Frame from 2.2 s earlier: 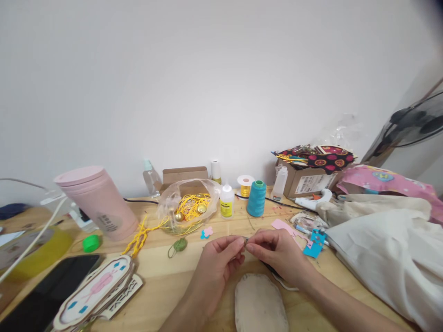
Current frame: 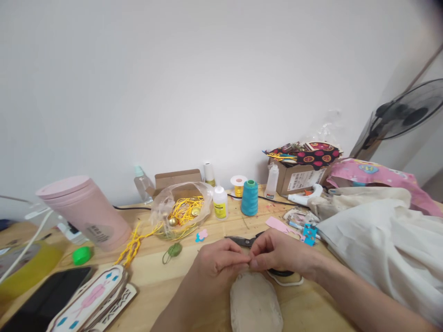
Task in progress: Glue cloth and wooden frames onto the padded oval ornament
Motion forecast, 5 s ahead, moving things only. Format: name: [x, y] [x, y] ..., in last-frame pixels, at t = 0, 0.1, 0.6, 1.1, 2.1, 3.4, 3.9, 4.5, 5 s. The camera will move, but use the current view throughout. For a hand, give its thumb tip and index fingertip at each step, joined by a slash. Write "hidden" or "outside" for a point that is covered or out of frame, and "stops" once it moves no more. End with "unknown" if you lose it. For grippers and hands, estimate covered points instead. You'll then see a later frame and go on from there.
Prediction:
white glue bottle with yellow label: [220, 203] [220, 203] [220, 203] [220, 203] [220, 203] [223, 196] [283, 206] [287, 213] [291, 224]
small green cord loop: [250, 259] [247, 253] [243, 244] [243, 246] [244, 244] [209, 226] [233, 238] [240, 250] [242, 256]
left hand: [248, 262]/[258, 261] [245, 253]/[251, 253] [241, 243]/[244, 244] [244, 247]/[248, 247] [248, 246]/[254, 256] [210, 227]/[211, 226] [229, 237]/[233, 235] [241, 250]/[241, 256] [246, 253]/[245, 262]
right hand: [250, 267]/[250, 271] [247, 256]/[248, 262] [242, 246]/[240, 242] [243, 247]/[239, 246] [244, 245]/[245, 252] [218, 205]/[222, 195] [281, 219]/[277, 194] [293, 194]/[280, 199] [277, 233]/[279, 208]

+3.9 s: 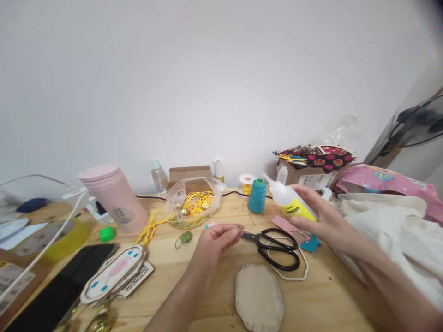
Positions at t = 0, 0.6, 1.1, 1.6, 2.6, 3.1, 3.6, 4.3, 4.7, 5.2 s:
white glue bottle with yellow label: [291, 203] [295, 211] [298, 219] [296, 223] [299, 222] [296, 228] [299, 226] [293, 218] stops
small green cord loop: [242, 229] [247, 241] [249, 246] [253, 251] [254, 251] [255, 252] [255, 253] [255, 251] stops
left hand: [238, 227]/[241, 227] [249, 240]/[248, 246] [254, 244]/[252, 252] [256, 249]/[256, 259] [260, 249]/[258, 259] [260, 250]/[259, 261] [260, 250]/[259, 261] [261, 249]/[259, 258] stops
right hand: [289, 215]/[286, 192] [302, 193]/[288, 197] [285, 226]/[287, 205] [283, 231]/[282, 214] [284, 228]/[284, 213] [278, 235]/[283, 217] [282, 233]/[285, 216] [286, 216]/[283, 210] stops

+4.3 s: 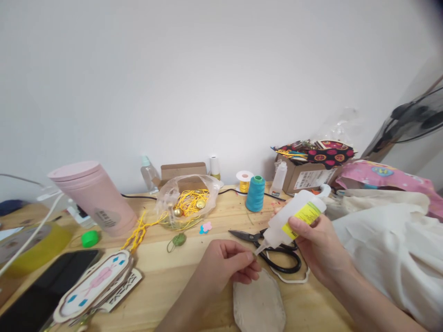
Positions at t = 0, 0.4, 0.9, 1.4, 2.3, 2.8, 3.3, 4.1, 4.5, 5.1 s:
white glue bottle with yellow label: [295, 219] [295, 219] [297, 220] [306, 212] [305, 233] [297, 237] [300, 236] [299, 235] [301, 243] [304, 240]
small green cord loop: [253, 255] [254, 255] [253, 253] [250, 251] [250, 267] stops
left hand: [260, 253]/[258, 263] [260, 251]/[260, 262] [259, 251]/[260, 262] [253, 250]/[253, 260] [257, 262]/[254, 272] stops
right hand: [287, 217]/[284, 210] [290, 218]/[285, 208] [290, 220]/[285, 208] [303, 213]/[296, 202] [291, 245]/[291, 216] [279, 257]/[281, 226] [283, 252]/[286, 222] [280, 251]/[284, 222] [283, 270]/[286, 229] [286, 263]/[290, 222]

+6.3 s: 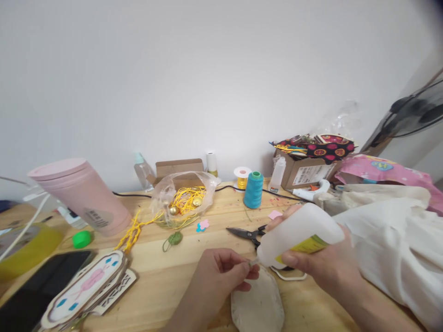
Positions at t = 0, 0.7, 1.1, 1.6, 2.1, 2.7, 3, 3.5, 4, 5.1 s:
white glue bottle with yellow label: [299, 236] [295, 232] [294, 224] [241, 215] [242, 215] [246, 215] stops
small green cord loop: [250, 265] [249, 265] [243, 262] [218, 264] [241, 264] [252, 262] stops
left hand: [255, 261]/[255, 270] [257, 261]/[257, 270] [247, 256]/[247, 265] [221, 262]/[224, 266] [239, 266]/[246, 268] [248, 263]/[249, 265] [250, 259]/[247, 263] [252, 261]/[254, 263] [253, 260]/[253, 261] [254, 260]/[250, 262]
right hand: [279, 258]/[281, 224] [277, 247]/[281, 220] [273, 238]/[283, 206] [246, 213]/[240, 211] [246, 220]/[235, 206] [276, 244]/[265, 234] [285, 263]/[272, 255] [280, 259]/[269, 255] [281, 259]/[269, 255] [276, 273]/[255, 267]

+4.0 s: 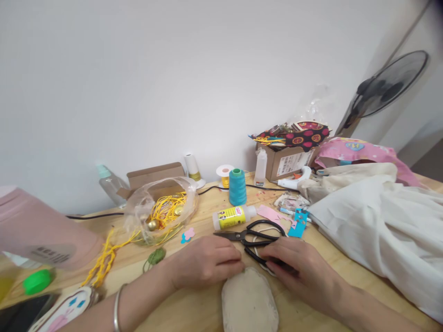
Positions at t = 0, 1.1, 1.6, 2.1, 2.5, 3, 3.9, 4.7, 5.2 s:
left hand: [241, 267]/[242, 267] [242, 267]/[239, 268] [243, 266]/[240, 267] [243, 265]/[244, 264] [231, 256]/[241, 253] [225, 292]/[230, 256] [236, 324]/[236, 273] [244, 325]/[246, 285] [234, 297]/[236, 278]
right hand: [270, 259]/[257, 257] [267, 275]/[244, 273] [265, 276]/[243, 275] [264, 278]/[243, 276] [263, 277]/[242, 278] [262, 273]/[244, 271] [256, 277]/[244, 279] [249, 261]/[242, 268] [246, 263]/[244, 269]

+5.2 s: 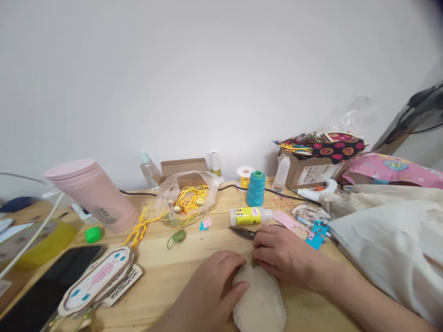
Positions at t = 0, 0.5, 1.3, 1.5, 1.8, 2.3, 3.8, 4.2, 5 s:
small green cord loop: [253, 263] [253, 264] [254, 265] [254, 266] [253, 261] [253, 262] [231, 218] [239, 232] [239, 233]
beige padded oval ornament: [259, 298] [259, 297] [260, 298] [260, 298] [260, 297] [260, 298] [229, 242] [239, 258] [244, 266]
left hand: [245, 283]/[248, 269] [240, 289]/[250, 269] [250, 304]/[257, 272] [251, 304]/[257, 274] [251, 306]/[259, 276] [250, 307]/[255, 277] [236, 233]/[235, 220] [245, 249]/[248, 236] [249, 254]/[248, 240]
right hand: [258, 258]/[256, 263] [255, 257]/[256, 264] [256, 260]/[257, 265] [257, 256]/[256, 262] [265, 256]/[257, 263] [265, 269]/[256, 274] [244, 243]/[242, 210] [243, 231]/[243, 234] [243, 234]/[242, 243]

